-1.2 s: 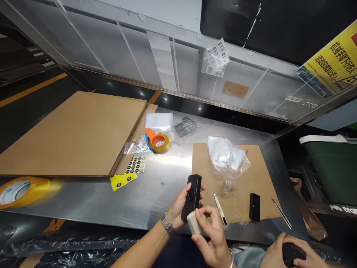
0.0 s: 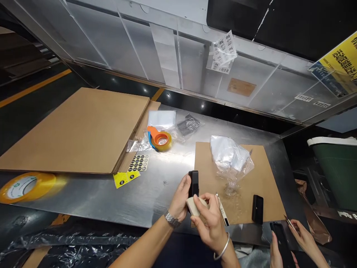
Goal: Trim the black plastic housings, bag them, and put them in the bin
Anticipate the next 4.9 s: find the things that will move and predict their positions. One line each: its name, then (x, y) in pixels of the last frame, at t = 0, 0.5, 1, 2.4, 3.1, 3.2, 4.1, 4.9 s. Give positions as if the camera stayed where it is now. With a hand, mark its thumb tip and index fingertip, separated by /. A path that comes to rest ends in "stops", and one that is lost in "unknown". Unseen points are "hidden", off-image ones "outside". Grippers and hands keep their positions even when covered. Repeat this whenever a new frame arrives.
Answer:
black plastic housing: (194, 185) (195, 194) (188, 190) (206, 199) (201, 221) (200, 223) (194, 232) (195, 249)
beige eraser-like block: (193, 206) (194, 192) (201, 204) (269, 218) stops
left hand: (192, 177)/(196, 178) (190, 179)/(202, 180) (192, 178)/(204, 180) (208, 208)/(208, 188) (201, 202)/(209, 223) (200, 202)/(208, 226) (197, 209)/(206, 237) (192, 227)/(205, 244)
right hand: (196, 217)/(196, 197) (196, 201)/(196, 183) (206, 212)/(210, 198) (210, 202)/(211, 190) (217, 209)/(214, 200) (216, 210)/(213, 202) (213, 214)/(215, 213) (216, 214)/(208, 216)

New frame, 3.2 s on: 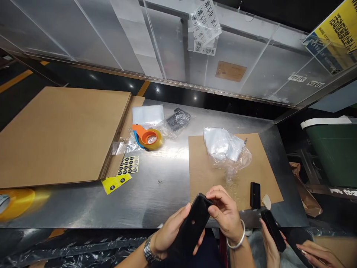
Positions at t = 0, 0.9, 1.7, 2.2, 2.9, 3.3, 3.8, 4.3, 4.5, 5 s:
black plastic housing: (193, 224) (188, 234) (191, 250) (183, 261) (181, 249) (181, 237) (177, 210) (174, 210) (171, 209) (166, 210)
left hand: (193, 201)/(203, 225) (190, 208)/(201, 237) (186, 228)/(202, 242) (186, 227)/(194, 254) (184, 219)/(191, 240) (183, 210)/(192, 235) (171, 196)/(184, 203) (163, 200)/(183, 205) (160, 198)/(181, 205) (155, 199)/(176, 205)
right hand: (210, 209)/(207, 200) (207, 212)/(209, 211) (211, 211)/(203, 213) (187, 239)/(185, 221) (192, 219)/(187, 210) (198, 199)/(193, 200) (190, 218)/(187, 217) (180, 231)/(186, 210) (203, 205)/(203, 197) (219, 201)/(220, 200)

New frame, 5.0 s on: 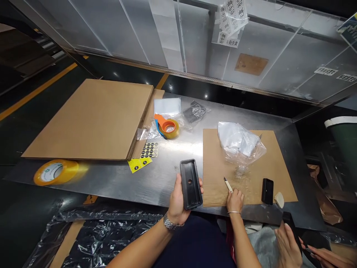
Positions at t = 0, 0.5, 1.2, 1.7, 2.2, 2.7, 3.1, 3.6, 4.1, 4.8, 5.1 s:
black plastic housing: (191, 184) (181, 176) (180, 178) (176, 175) (175, 174) (174, 174) (173, 177) (172, 178) (174, 178) (175, 180) (175, 181)
cream utility knife: (229, 188) (212, 192) (204, 201) (208, 195) (205, 194) (200, 196) (197, 199) (194, 198) (194, 200) stops
left hand: (181, 173)/(199, 181) (168, 168)/(189, 169) (167, 170)/(187, 171) (164, 167)/(183, 167) (162, 167)/(182, 166) (160, 167)/(181, 167) (158, 171)/(180, 169) (157, 171)/(180, 169) (160, 172)/(181, 171) stops
right hand: (231, 192)/(232, 191) (214, 198)/(210, 187) (207, 209)/(202, 199) (208, 195)/(206, 183) (205, 195)/(199, 196) (204, 203)/(198, 193) (202, 209)/(200, 195) (202, 208)/(202, 196) (202, 208)/(202, 198) stops

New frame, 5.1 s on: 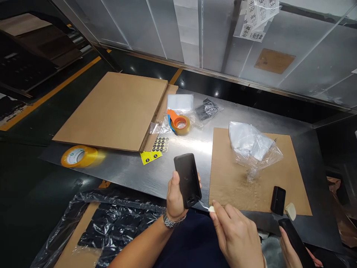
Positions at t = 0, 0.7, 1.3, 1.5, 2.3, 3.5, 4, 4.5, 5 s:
black plastic housing: (187, 181) (189, 182) (192, 181) (193, 180) (196, 179) (193, 174) stops
cream utility knife: (211, 209) (211, 209) (214, 207) (214, 206) (218, 199) (205, 219) stops
left hand: (176, 172)/(196, 171) (176, 179)/(195, 174) (181, 179)/(197, 175) (183, 171)/(199, 173) (189, 166)/(204, 178) (181, 164)/(200, 169) (181, 165)/(200, 168) stops
right hand: (215, 215)/(213, 203) (216, 214)/(213, 204) (218, 211)/(216, 203) (218, 210)/(216, 200) (209, 203)/(210, 207) (205, 214)/(199, 223) (204, 214)/(198, 225) stops

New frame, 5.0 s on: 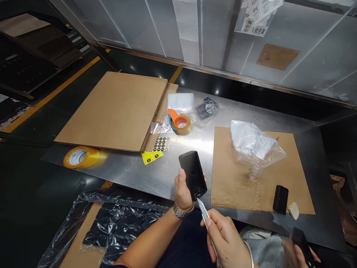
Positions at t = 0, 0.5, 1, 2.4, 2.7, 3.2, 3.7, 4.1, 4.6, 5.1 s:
black plastic housing: (193, 176) (191, 175) (188, 174) (178, 182) (178, 182) (180, 181) (190, 171) (196, 172) (206, 182) (217, 195)
cream utility knife: (207, 220) (206, 219) (210, 216) (203, 214) (204, 215) (205, 213) (218, 200) (229, 182) (235, 181) (251, 199)
right hand: (206, 217)/(201, 227) (205, 216)/(200, 228) (209, 214)/(201, 219) (212, 225)/(206, 209) (214, 226)/(207, 210) (216, 226)/(208, 210) (222, 212)/(216, 197) (226, 187)/(224, 182) (237, 188)/(239, 180) (235, 191)/(236, 176)

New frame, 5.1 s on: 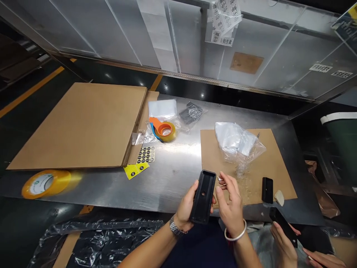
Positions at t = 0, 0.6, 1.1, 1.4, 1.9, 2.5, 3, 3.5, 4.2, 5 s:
black plastic housing: (203, 197) (205, 201) (206, 203) (207, 207) (208, 208) (206, 213) (200, 195) (195, 176) (209, 200) (216, 203)
left hand: (200, 181)/(214, 191) (203, 187)/(210, 196) (204, 187)/(210, 200) (204, 188)/(213, 199) (204, 189)/(216, 205) (204, 192)/(215, 210) (197, 182)/(209, 193) (200, 178)/(200, 176) (207, 196)/(215, 186) (207, 222)/(217, 196)
right hand: (220, 189)/(219, 175) (196, 220)/(198, 219) (199, 216)/(201, 217) (219, 196)/(214, 195) (217, 193)/(220, 176) (224, 183)/(217, 181) (224, 183)/(218, 180) (225, 183)/(223, 180) (215, 190)/(217, 178) (222, 189)/(222, 182)

